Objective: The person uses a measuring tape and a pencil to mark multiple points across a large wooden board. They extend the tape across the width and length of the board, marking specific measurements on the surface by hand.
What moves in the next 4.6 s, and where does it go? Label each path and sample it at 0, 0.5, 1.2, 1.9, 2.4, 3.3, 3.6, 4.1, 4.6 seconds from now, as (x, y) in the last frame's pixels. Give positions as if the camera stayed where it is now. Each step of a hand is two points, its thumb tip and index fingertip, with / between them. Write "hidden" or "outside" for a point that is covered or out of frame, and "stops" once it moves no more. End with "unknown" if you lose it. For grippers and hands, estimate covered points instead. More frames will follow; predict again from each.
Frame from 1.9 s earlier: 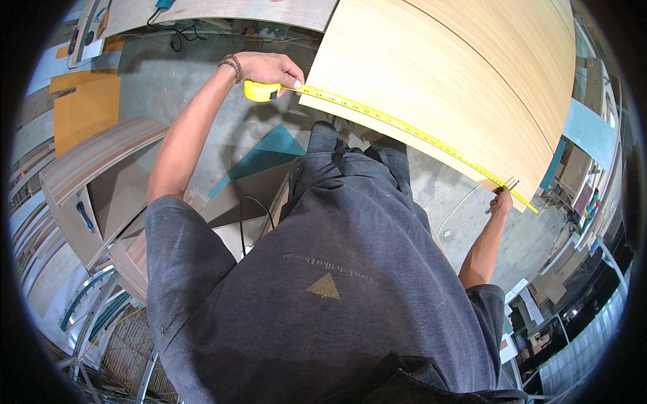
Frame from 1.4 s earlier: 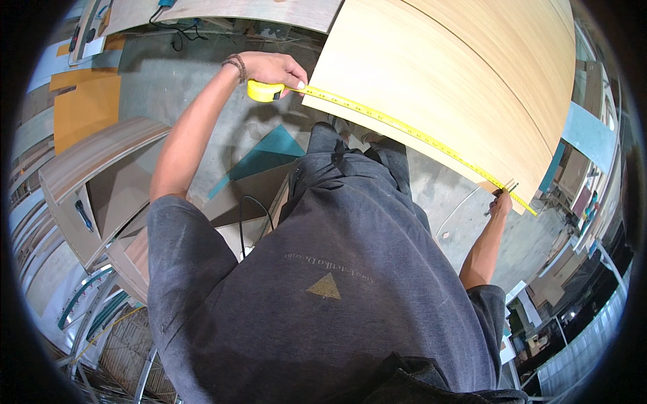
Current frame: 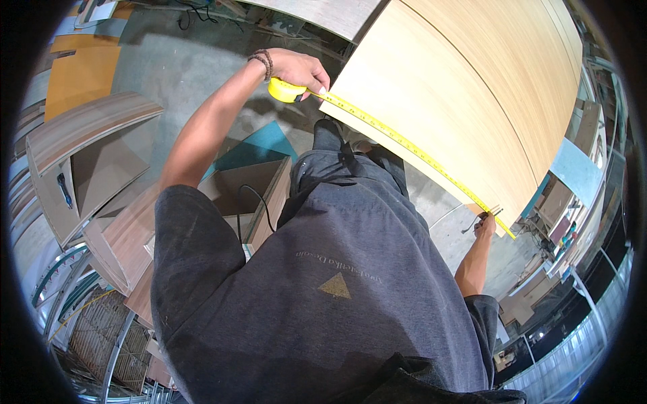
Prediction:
yellow tape measure: (285, 91) (285, 92) (275, 94) (282, 103) (376, 155) (414, 180) (414, 178) (429, 188) (443, 198)
dark pencil: (487, 219) (488, 219) (495, 213) (486, 205) (482, 200) (481, 200) (482, 200) (487, 215) (499, 228)
left hand: (325, 94)/(319, 98) (322, 95)/(318, 100) (320, 94)/(313, 97) (328, 100)/(312, 98) (387, 134)/(361, 122) (369, 119)/(339, 116) (360, 113)/(331, 109) (364, 117)/(335, 112) (360, 113)/(331, 110)
right hand: (490, 211)/(484, 213) (490, 211)/(484, 213) (489, 210)/(483, 212) (477, 207)/(473, 206) (474, 204)/(468, 203) (477, 206)/(469, 206) (478, 206)/(469, 208) (485, 218)/(476, 218) (497, 227)/(490, 227)

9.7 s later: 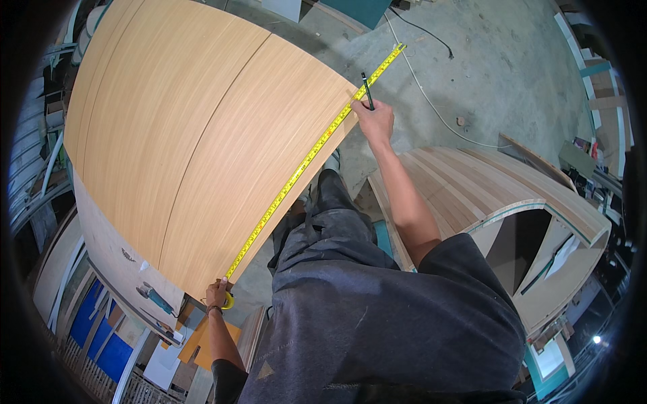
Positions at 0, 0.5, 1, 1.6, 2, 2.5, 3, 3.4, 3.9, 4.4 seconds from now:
yellow tape measure: (228, 301) (229, 301) (231, 301) (231, 301) (231, 300) (228, 303) (227, 302) (232, 293) (240, 287) (238, 288)
dark pencil: (368, 91) (366, 91) (365, 93) (365, 91) (366, 91) (368, 90) (371, 84) (374, 74) (376, 94) (361, 145)
left hand: (224, 277)/(227, 290) (224, 277)/(227, 289) (223, 278)/(224, 290) (223, 277)/(226, 290) (224, 277)/(228, 287) (225, 276)/(228, 286) (229, 273)/(230, 283) (231, 268)/(230, 275) stops
right hand: (355, 103)/(360, 111) (355, 104)/(360, 111) (354, 105)/(359, 111) (354, 104)/(359, 110) (354, 104)/(359, 110) (355, 102)/(360, 109) (356, 97)/(363, 100) (362, 87)/(372, 92) (364, 101)/(373, 107) (350, 151)/(356, 155)

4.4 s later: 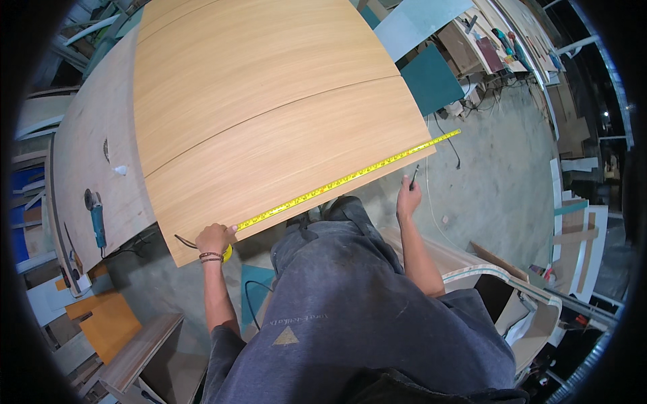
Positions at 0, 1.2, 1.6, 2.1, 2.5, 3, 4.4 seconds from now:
yellow tape measure: (227, 252) (235, 254) (294, 236) (381, 195) (426, 181) (468, 139) (467, 169)
dark pencil: (413, 177) (411, 157) (405, 163) (458, 160) (489, 168) (481, 128) (456, 113)
left hand: (236, 228)/(224, 235) (256, 232)/(246, 242) (317, 212)/(308, 226) (402, 178)/(391, 190) (442, 165)/(432, 177) (464, 117)/(467, 131) (459, 143)/(459, 157)
right hand: (406, 177)/(403, 184) (398, 162)/(396, 168) (393, 166)/(393, 172) (453, 160)/(445, 164) (486, 162)/(479, 161) (478, 127)/(472, 127) (454, 123)/(458, 131)

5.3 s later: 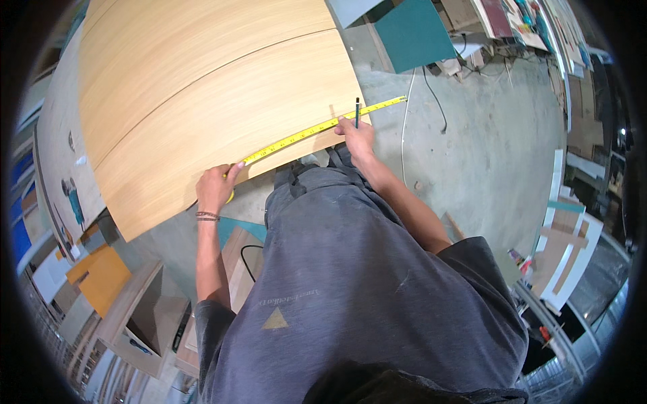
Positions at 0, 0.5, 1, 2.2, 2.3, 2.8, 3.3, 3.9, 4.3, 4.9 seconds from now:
yellow tape measure: (231, 187) (229, 172) (237, 163) (237, 164) (237, 164) (239, 163) (241, 162) (238, 163) (229, 190) (228, 189)
dark pencil: (357, 113) (355, 114) (371, 115) (372, 109) (371, 110) (364, 111) (359, 112) stops
right hand: (339, 119)/(338, 128) (338, 120)/(337, 126) (353, 120)/(350, 125) (352, 116)/(356, 120) (352, 117)/(355, 122) (347, 118)/(348, 125) (344, 118)/(343, 124) stops

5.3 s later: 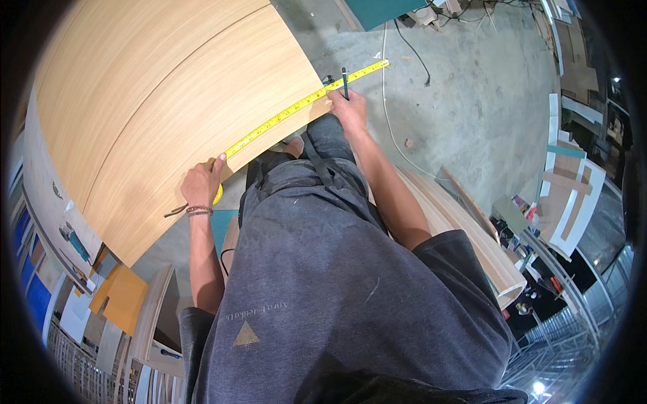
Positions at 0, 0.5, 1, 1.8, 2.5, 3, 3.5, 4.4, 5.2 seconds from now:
dark pencil: (345, 85) (382, 76) (376, 72) (372, 69) (371, 67) (371, 66) (366, 67) (359, 69) (353, 71)
right hand: (329, 91)/(330, 97) (362, 77)/(362, 79) (357, 78)/(357, 79) (351, 78)/(356, 78) (348, 77)/(357, 77) (346, 77)/(355, 76) (345, 80)/(350, 77) (338, 84)/(341, 80) (331, 86)/(334, 84)

